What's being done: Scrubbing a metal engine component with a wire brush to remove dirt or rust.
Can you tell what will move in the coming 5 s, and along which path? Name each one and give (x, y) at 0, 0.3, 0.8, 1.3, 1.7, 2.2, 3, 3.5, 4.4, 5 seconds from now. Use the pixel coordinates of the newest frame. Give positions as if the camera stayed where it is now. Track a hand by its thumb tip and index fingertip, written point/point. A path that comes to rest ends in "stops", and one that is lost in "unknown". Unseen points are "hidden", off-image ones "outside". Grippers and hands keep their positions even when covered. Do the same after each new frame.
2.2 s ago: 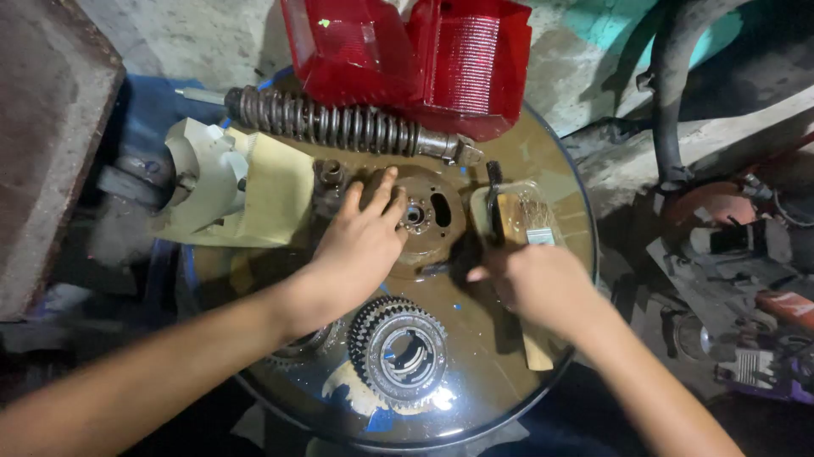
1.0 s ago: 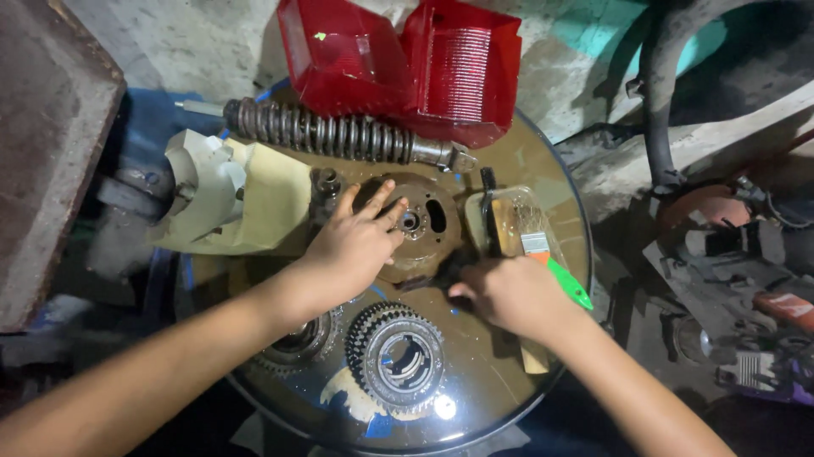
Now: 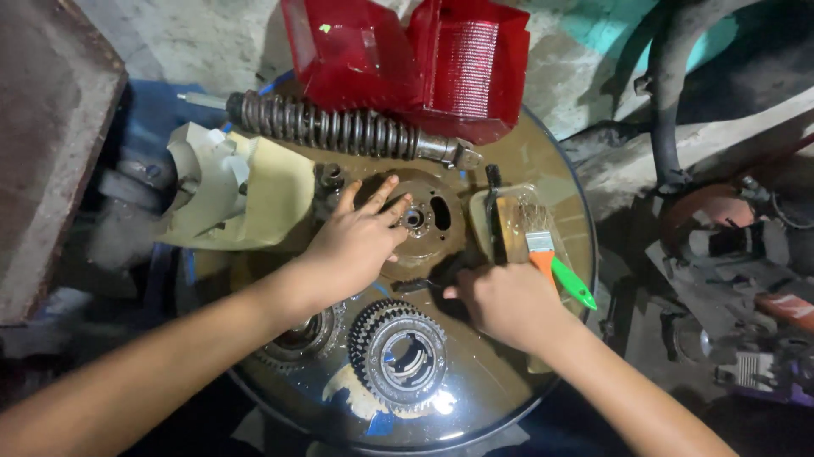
small black wire brush: (426, 284) (428, 286) (457, 273) (437, 279) (451, 274) (461, 254) (458, 255) (428, 269) (444, 267) (439, 264)
right hand: (461, 297)/(472, 294) (457, 296)/(476, 295) (491, 285)/(506, 285) (465, 293)/(484, 296) (479, 283)/(491, 281) (490, 262)/(504, 260) (484, 261)/(513, 270) (456, 280)/(474, 283) (470, 274)/(491, 280) (468, 273)/(487, 280)

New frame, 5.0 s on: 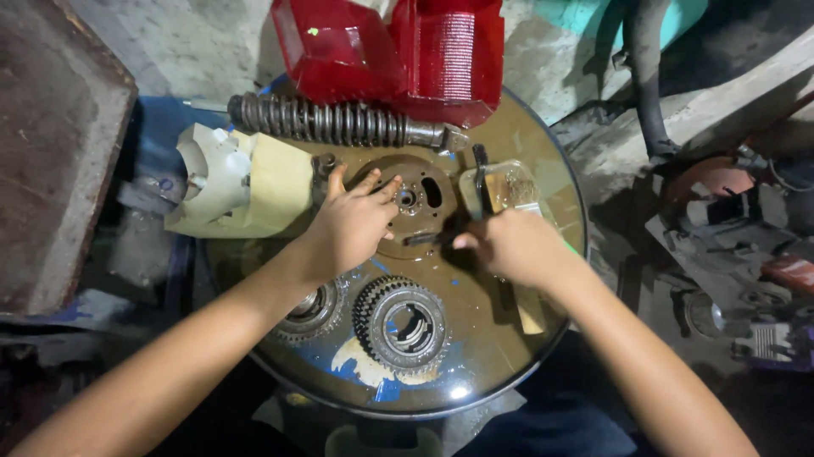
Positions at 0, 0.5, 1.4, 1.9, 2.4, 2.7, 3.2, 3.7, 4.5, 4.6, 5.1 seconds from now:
small black wire brush: (434, 237) (429, 253) (442, 238) (428, 245) (460, 215) (457, 223) (455, 227) (457, 225) (460, 216) (438, 234) (424, 241)
right hand: (461, 242)/(481, 249) (464, 259)/(475, 260) (470, 242)/(493, 246) (450, 246)/(477, 249) (484, 219)/(509, 225) (478, 228)/(517, 241) (474, 233)/(516, 244) (479, 226)/(522, 237) (480, 220)/(522, 233) (451, 239)/(491, 250) (447, 241)/(472, 246)

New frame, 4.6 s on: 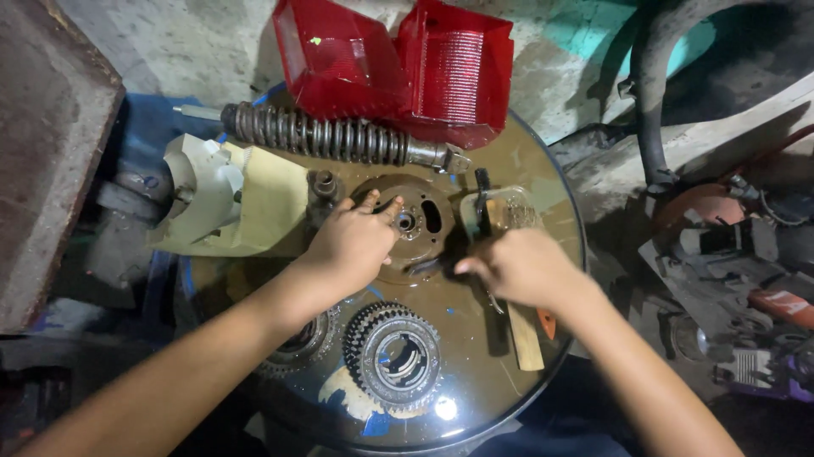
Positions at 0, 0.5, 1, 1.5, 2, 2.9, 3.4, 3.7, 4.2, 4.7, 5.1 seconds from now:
small black wire brush: (436, 263) (421, 270) (439, 258) (421, 280) (425, 276) (428, 284) (431, 288) (439, 279) (458, 279) (452, 262) (452, 261)
right hand: (450, 270)/(490, 282) (445, 271)/(471, 276) (468, 262)/(486, 258) (465, 286)/(477, 283) (467, 288)/(484, 286) (464, 296)/(478, 296) (459, 296)/(479, 298) (461, 287)/(485, 285) (495, 289)/(522, 290) (476, 265)/(505, 270) (486, 262)/(507, 265)

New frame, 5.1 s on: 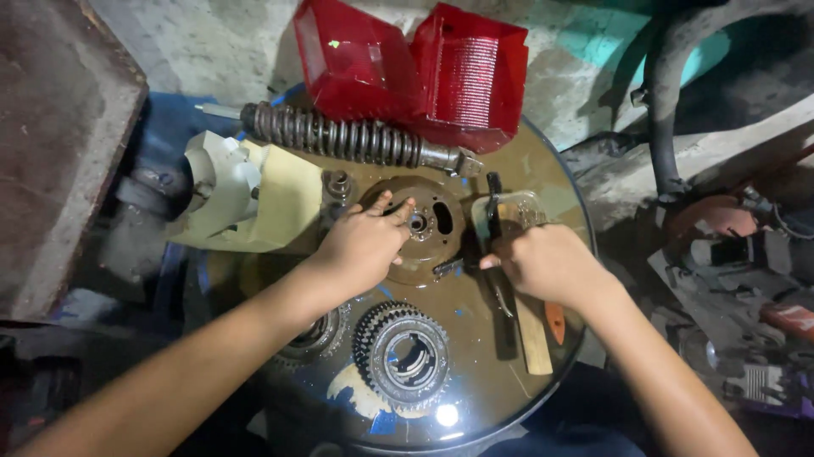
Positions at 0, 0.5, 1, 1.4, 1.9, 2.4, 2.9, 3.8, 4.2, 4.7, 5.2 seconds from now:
small black wire brush: (462, 263) (438, 275) (474, 260) (461, 270) (487, 279) (516, 241) (512, 245) (449, 264) (462, 261) (480, 249) (441, 274)
right hand: (496, 264)/(517, 267) (463, 282)/(488, 285) (508, 265)/(529, 269) (492, 279)/(512, 280) (514, 284)/(539, 295) (542, 272)/(541, 267) (536, 264)/(535, 268) (492, 283)/(485, 277) (512, 279)/(500, 270) (527, 268)/(524, 263) (483, 279)/(468, 277)

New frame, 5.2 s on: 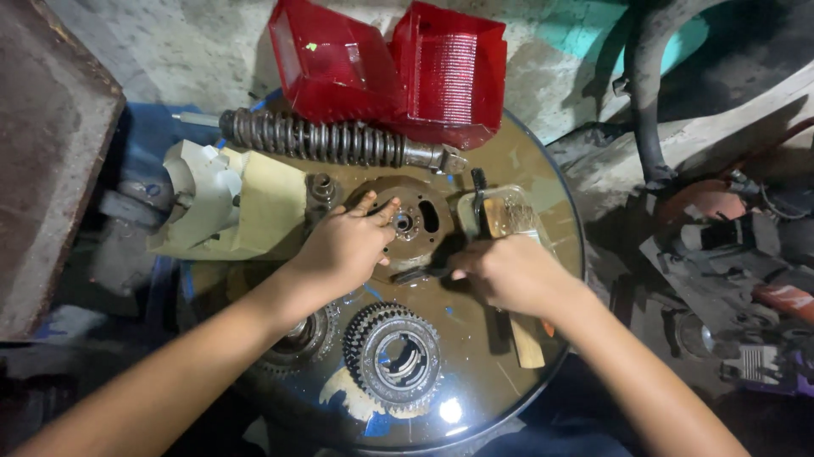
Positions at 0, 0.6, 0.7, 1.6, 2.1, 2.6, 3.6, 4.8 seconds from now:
small black wire brush: (427, 273) (449, 261) (455, 255) (466, 276) (461, 298) (444, 306) (435, 261) (453, 255)
right hand: (470, 275)/(455, 274) (501, 268)/(490, 268) (502, 263)/(498, 263) (497, 280)/(508, 282) (502, 308)/(514, 310) (479, 313)/(484, 317) (478, 269)/(473, 264) (487, 257)/(492, 262)

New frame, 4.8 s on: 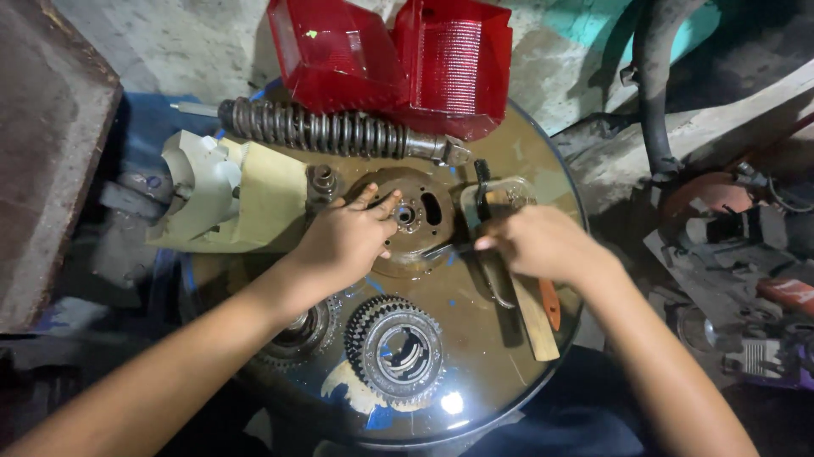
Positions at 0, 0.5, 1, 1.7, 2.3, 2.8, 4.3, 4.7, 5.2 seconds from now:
small black wire brush: (455, 248) (465, 238) (450, 257) (463, 254) (435, 273) (423, 278) (424, 276) (431, 270) (410, 269)
right hand: (491, 250)/(495, 255) (500, 239)/(503, 242) (495, 265)/(491, 265) (506, 258)/(507, 261) (471, 279)/(473, 275) (476, 296)/(483, 295) (475, 300)/(484, 303) (483, 293)/(495, 297) (453, 287)/(458, 284)

